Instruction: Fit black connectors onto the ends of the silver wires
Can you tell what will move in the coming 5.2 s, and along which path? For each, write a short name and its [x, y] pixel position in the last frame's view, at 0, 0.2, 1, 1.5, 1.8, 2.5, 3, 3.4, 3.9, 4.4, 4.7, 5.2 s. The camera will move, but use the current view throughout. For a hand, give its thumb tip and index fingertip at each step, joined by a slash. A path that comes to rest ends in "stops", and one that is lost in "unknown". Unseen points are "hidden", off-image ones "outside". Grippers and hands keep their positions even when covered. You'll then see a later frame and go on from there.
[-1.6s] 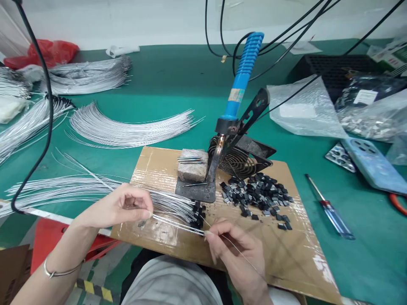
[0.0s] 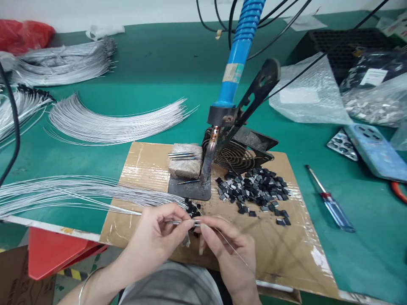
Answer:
small black connector: [252, 213] [252, 213] [252, 213] [252, 213] [252, 213] [252, 213] [252, 213] [252, 213] [252, 213] [248, 210] [246, 208] [251, 211]
thin solder wire: [229, 243] [229, 242] [230, 236] [228, 235] [228, 235] [230, 239] [233, 236] [233, 235] [232, 238] [276, 252] [286, 252] [284, 258]
left hand: [196, 221]/[193, 230] [197, 222]/[191, 232] [199, 228]/[190, 236] [194, 219]/[192, 231] [194, 216]/[193, 228] [193, 217]/[194, 226] [191, 221]/[191, 231] [192, 221]/[192, 232] [193, 217]/[193, 230] [194, 214]/[193, 220] [194, 214]/[195, 219] [191, 215]/[192, 219]
right hand: [201, 227]/[197, 223] [202, 228]/[198, 224] [204, 229]/[199, 230] [205, 223]/[200, 224] [206, 220]/[199, 218] [202, 223]/[200, 220] [205, 226]/[201, 226] [205, 224]/[202, 229] [206, 223]/[201, 224] [243, 217]/[238, 209] [249, 212]/[249, 206] [254, 215]/[255, 216]

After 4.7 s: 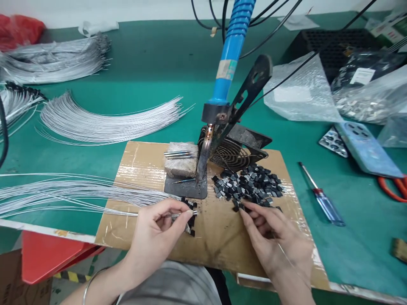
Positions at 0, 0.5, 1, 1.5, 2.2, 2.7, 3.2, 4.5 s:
pair of silver wires: [111, 212] [112, 211] [112, 213] [114, 209] [115, 208] [115, 195] [117, 186] [117, 182]
small black connector: [242, 206] [246, 209] [218, 216] [199, 217] [201, 214] [197, 199] [198, 188] [198, 184]
thin solder wire: [280, 247] [278, 253] [251, 236] [235, 239] [237, 236] [232, 235] [232, 220] [233, 216]
left hand: [190, 213]/[192, 218] [187, 213]/[188, 218] [187, 212]/[187, 217] [192, 215]/[193, 223] [193, 212]/[191, 220] [192, 199]/[190, 205] [192, 188]/[190, 194] [192, 184]/[190, 189]
right hand: [244, 210]/[244, 203] [249, 212]/[251, 213] [219, 213]/[216, 212] [199, 212]/[197, 210] [226, 213]/[209, 199] [214, 212]/[215, 224] [211, 198]/[215, 211] [212, 194]/[216, 208]

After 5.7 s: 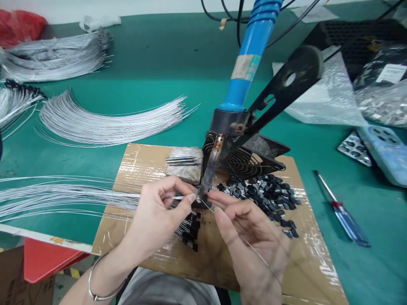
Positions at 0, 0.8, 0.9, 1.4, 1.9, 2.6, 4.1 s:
right hand: [215, 209]/[221, 224] [215, 208]/[220, 222] [215, 209]/[220, 222] [212, 209]/[219, 222] [211, 211]/[218, 224] [210, 211]/[215, 223] [209, 211]/[213, 220]

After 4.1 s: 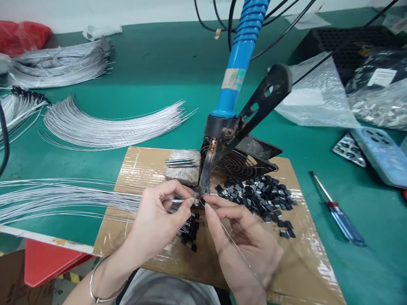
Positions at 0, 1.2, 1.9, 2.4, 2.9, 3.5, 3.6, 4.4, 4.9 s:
small black connector: [201, 201] [200, 201] [200, 202] [193, 210] [189, 212] hidden hidden hidden hidden
thin solder wire: [233, 241] [232, 241] [233, 240] [308, 229] [291, 235] [290, 237] [290, 236] [287, 243] [294, 256]
pair of silver wires: hidden hidden hidden hidden hidden hidden hidden [91, 177] [111, 137]
left hand: [195, 201]/[194, 206] [193, 202]/[192, 207] [194, 199]/[191, 205] [183, 206]/[182, 213] [177, 210]/[181, 216] [135, 143]/[142, 145] [134, 142]/[141, 145] [117, 188]/[114, 192] [131, 129]/[133, 133]
right hand: [207, 211]/[210, 219] [206, 211]/[209, 219] [205, 211]/[210, 219] [345, 227]/[285, 208] [316, 230]/[266, 217] [303, 225]/[266, 222] [300, 224]/[265, 222] [283, 222]/[263, 223] [271, 220]/[257, 223]

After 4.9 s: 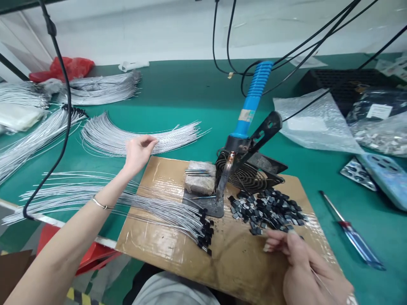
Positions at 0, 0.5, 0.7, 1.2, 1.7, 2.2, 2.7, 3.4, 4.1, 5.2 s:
thin solder wire: [310, 268] [298, 271] [261, 270] [252, 265] [236, 256] [262, 243] [246, 253] stops
pair of silver wires: [141, 146] [137, 183] [139, 195] [138, 204] [137, 202] [141, 202] [142, 203] [143, 204] [143, 206] [142, 212]
left hand: [158, 141]/[159, 144] [157, 201]/[150, 206] [171, 218]/[165, 223] [178, 223]/[171, 229] [206, 244]/[208, 248] [207, 226]/[203, 236] [211, 226]/[205, 237] [212, 232]/[203, 243] [210, 228]/[206, 238] [212, 225]/[210, 239]
right hand: [286, 231]/[271, 235] [268, 237]/[258, 240] [231, 243]/[222, 251] [215, 240]/[219, 255] [214, 244]/[215, 259] [284, 234]/[239, 227] [215, 234]/[211, 230] [218, 234]/[214, 239] [220, 231]/[213, 231] [221, 229]/[215, 233]

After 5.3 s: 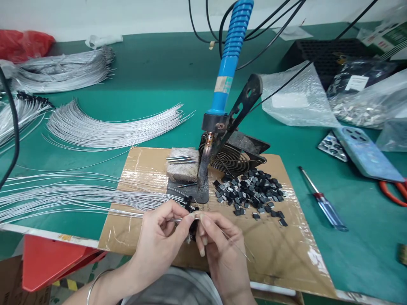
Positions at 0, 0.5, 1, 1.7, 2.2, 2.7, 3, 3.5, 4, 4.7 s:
thin solder wire: [228, 236] [231, 239] [229, 240] [233, 234] [229, 237] [288, 265] [274, 264] [277, 271] [265, 261] [243, 243]
small black connector: [239, 212] [239, 212] [239, 212] [239, 212] [239, 212] [239, 212] [238, 214] [242, 221] [230, 220] [204, 219]
left hand: [193, 215]/[190, 228] [190, 211]/[188, 225] [189, 215]/[188, 226] [189, 219]/[189, 231] [188, 216]/[189, 228] [189, 212]/[189, 215] [189, 213]/[191, 218] [188, 214]/[190, 220] [188, 214]/[188, 220] [194, 217]/[194, 225]
right hand: [203, 217]/[196, 222] [204, 215]/[194, 212] [198, 220]/[194, 216] [202, 223]/[198, 227] [202, 220]/[197, 218] [243, 219]/[247, 215] [236, 215]/[239, 214] [241, 224]/[241, 223] unknown

